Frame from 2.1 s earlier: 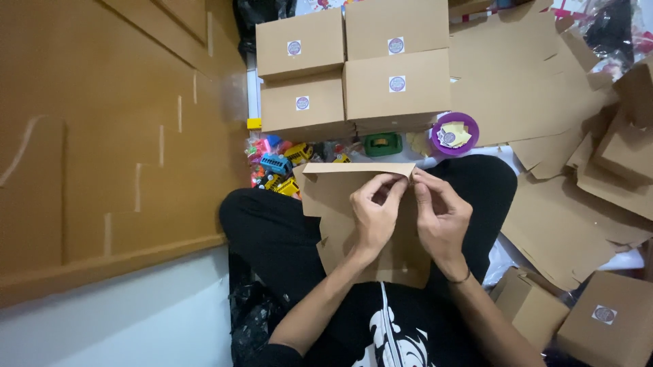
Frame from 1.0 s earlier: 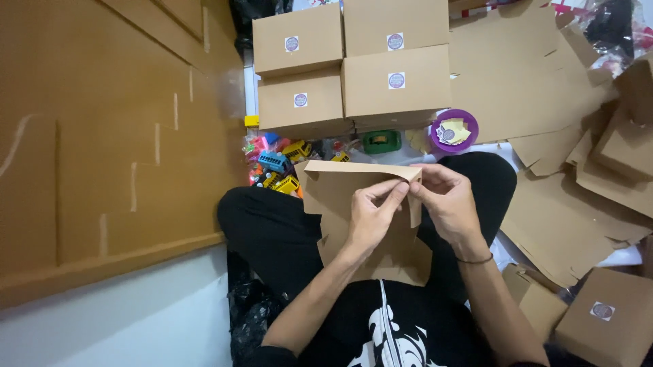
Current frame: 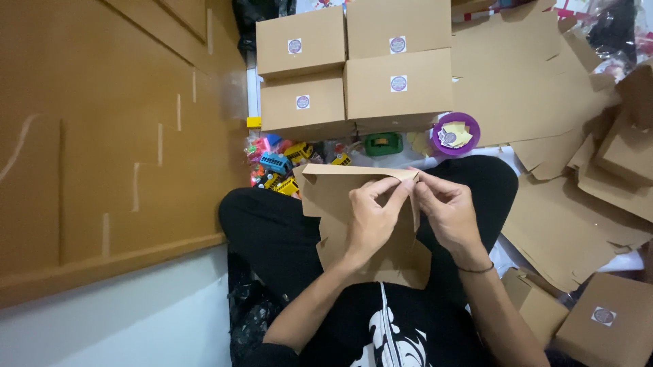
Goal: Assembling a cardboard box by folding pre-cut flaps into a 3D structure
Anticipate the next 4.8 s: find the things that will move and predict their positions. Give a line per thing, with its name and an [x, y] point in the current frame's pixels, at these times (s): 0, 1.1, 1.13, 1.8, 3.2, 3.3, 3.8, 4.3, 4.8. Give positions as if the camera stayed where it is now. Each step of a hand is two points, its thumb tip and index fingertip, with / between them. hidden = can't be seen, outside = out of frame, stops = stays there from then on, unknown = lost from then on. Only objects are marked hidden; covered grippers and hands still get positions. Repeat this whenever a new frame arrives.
brown folding cardboard box with hinged lid: [347, 219] [379, 217] [379, 217] [384, 218] [375, 222] stops
left hand: [417, 183]/[417, 186] [331, 173]/[306, 156] [331, 173]/[313, 158] [332, 175]/[328, 171] [344, 185]/[338, 181] [345, 186]/[340, 182] [341, 189]/[338, 186] [342, 195]/[342, 196] [352, 196]/[336, 180]
right hand: [414, 186]/[413, 168] [439, 167]/[434, 151] [438, 167]/[434, 150] [339, 175]/[340, 173] [350, 181]/[350, 182] [349, 184]/[352, 183] [354, 189]/[355, 188] [352, 197]/[354, 189] [353, 187]/[351, 183]

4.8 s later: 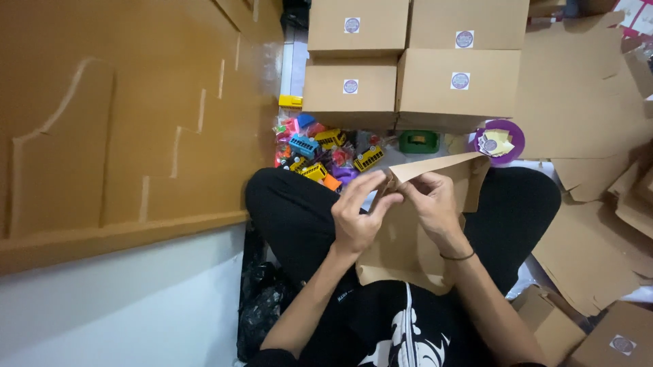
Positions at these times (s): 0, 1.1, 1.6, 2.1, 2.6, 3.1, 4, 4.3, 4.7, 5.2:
brown folding cardboard box with hinged lid: [413, 226] [449, 226] [421, 222] [419, 220] [422, 222] [424, 218] [426, 152] [431, 150] [445, 148] [438, 121]
left hand: [399, 193]/[385, 174] [387, 180]/[386, 156] [369, 169]/[368, 141] [362, 165]/[387, 148] [374, 165]/[405, 157] [371, 160]/[385, 134] [319, 130]/[356, 107] [366, 165]/[383, 160] [376, 153]/[387, 160] [329, 142]/[371, 128]
right hand: [395, 183]/[394, 178] [395, 176]/[395, 174] [479, 180]/[511, 151] [489, 180]/[491, 152] [494, 180]/[486, 146] [516, 179]/[496, 150] [498, 170]/[484, 153] [529, 179]/[493, 162] [492, 159]/[490, 165] [522, 174]/[514, 195]

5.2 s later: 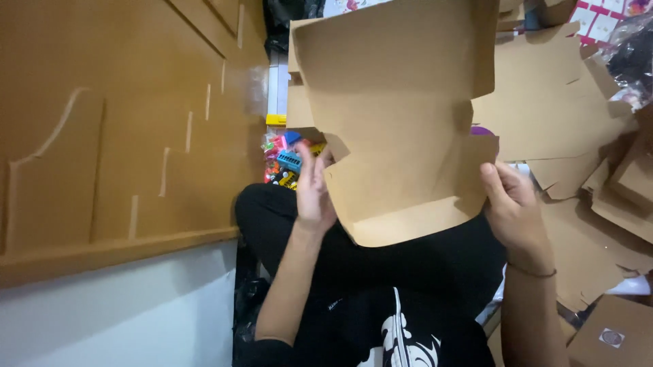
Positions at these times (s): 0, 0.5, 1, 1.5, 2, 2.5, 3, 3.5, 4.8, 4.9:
brown folding cardboard box with hinged lid: [403, 127] [398, 128] [373, 209] [397, 211] [402, 203] [400, 222] [388, 222] [376, 223] [363, 238] [363, 235]
left hand: [306, 153]/[346, 138] [312, 186]/[332, 159] [358, 222]/[358, 231] [407, 194]/[403, 189] [421, 174]/[414, 180] [414, 205]/[396, 199] [422, 220]/[397, 204] [414, 217]/[392, 201] [362, 237]/[351, 221] [362, 237]/[350, 221]
right hand: [483, 170]/[479, 189] [473, 177]/[477, 150] [426, 203]/[420, 198] [442, 207]/[442, 199] [445, 206]/[441, 203] [445, 219]/[441, 217] [435, 216]/[432, 212] [429, 216]/[425, 210] [423, 213]/[426, 207] [423, 212]/[427, 210]

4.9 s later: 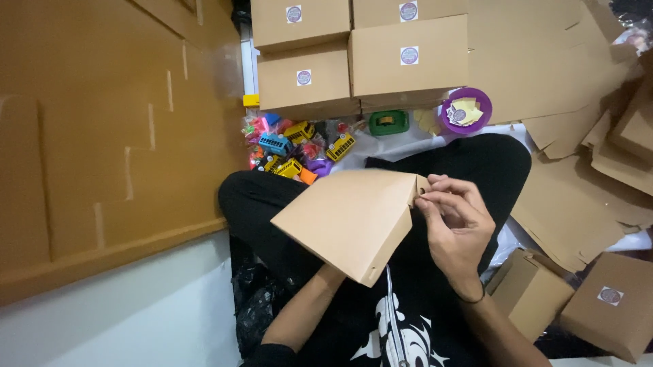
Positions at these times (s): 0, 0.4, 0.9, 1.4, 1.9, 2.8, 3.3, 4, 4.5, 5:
brown folding cardboard box with hinged lid: [357, 219] [355, 215] [357, 219] [360, 204] [351, 212] [346, 179] [352, 161] [358, 174] [357, 168] [359, 155]
left hand: [357, 218]/[346, 202] [355, 219]/[344, 203] [358, 220]/[347, 207] [356, 220]/[345, 209] [352, 216]/[342, 209] [417, 199]/[403, 196] [413, 191]/[378, 178] [411, 192]/[381, 174] [408, 186]/[379, 168] [389, 183]/[385, 165]
right hand: [417, 197]/[420, 194] [419, 191]/[420, 200] [420, 199]/[421, 194] [417, 196]/[417, 201] [415, 205]/[407, 201] [411, 194]/[425, 165] [420, 186]/[431, 164] [424, 183]/[437, 167] [416, 184]/[426, 174] [394, 219]/[415, 150]

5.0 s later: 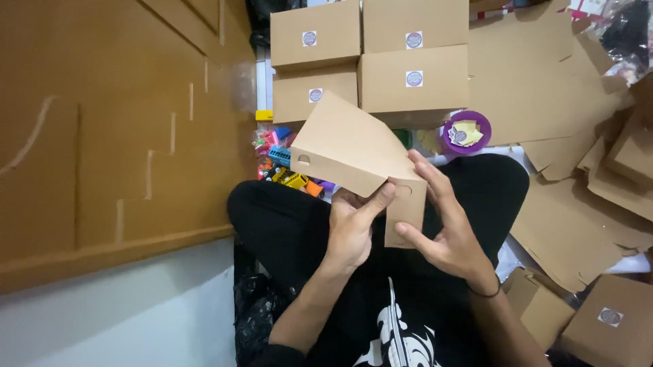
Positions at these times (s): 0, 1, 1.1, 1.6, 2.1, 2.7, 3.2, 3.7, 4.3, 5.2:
brown folding cardboard box with hinged lid: [362, 163] [376, 145] [378, 145] [462, 111] [445, 123] [441, 105] [442, 138] [437, 136] [462, 166] [465, 177]
left hand: [390, 189]/[385, 173] [420, 182]/[417, 180] [424, 179]/[421, 176] [350, 202]/[334, 187] [348, 159]/[346, 133] [368, 161]/[369, 136] [375, 159]/[369, 154] [383, 162]/[376, 154] [379, 166]/[375, 160] [388, 171]/[380, 165]
right hand: [394, 223]/[414, 158] [401, 210]/[441, 148] [398, 218]/[445, 147] [486, 202]/[497, 137] [499, 179]/[528, 165] [398, 144]/[398, 138] [395, 155]/[394, 160] [410, 151]/[411, 146] [402, 163]/[408, 157] [408, 171]/[418, 166]

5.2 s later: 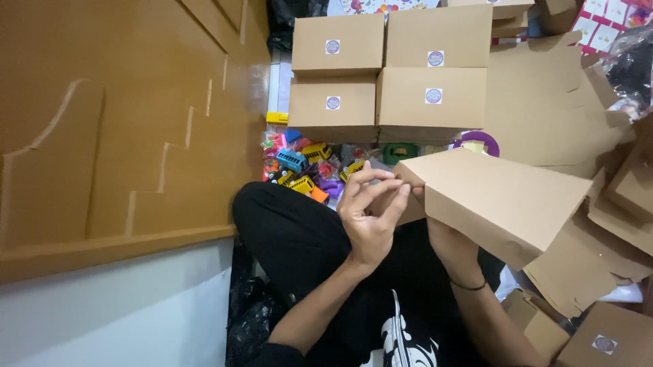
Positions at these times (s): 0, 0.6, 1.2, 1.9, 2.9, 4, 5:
brown folding cardboard box with hinged lid: [485, 199] [490, 206] [495, 231] [492, 219] [491, 222] [438, 160] [428, 162]
left hand: [411, 186]/[403, 179] [416, 194]/[410, 189] [414, 197]/[408, 194] [412, 191]/[408, 165] [400, 188]/[399, 158] [360, 161]/[370, 140] [354, 227]/[363, 195]
right hand: [426, 189]/[435, 184] [431, 206]/[438, 203] [435, 212]/[441, 210] [430, 216]/[435, 214] [389, 198]/[395, 197] [490, 164]/[475, 179] [492, 159]/[503, 134]

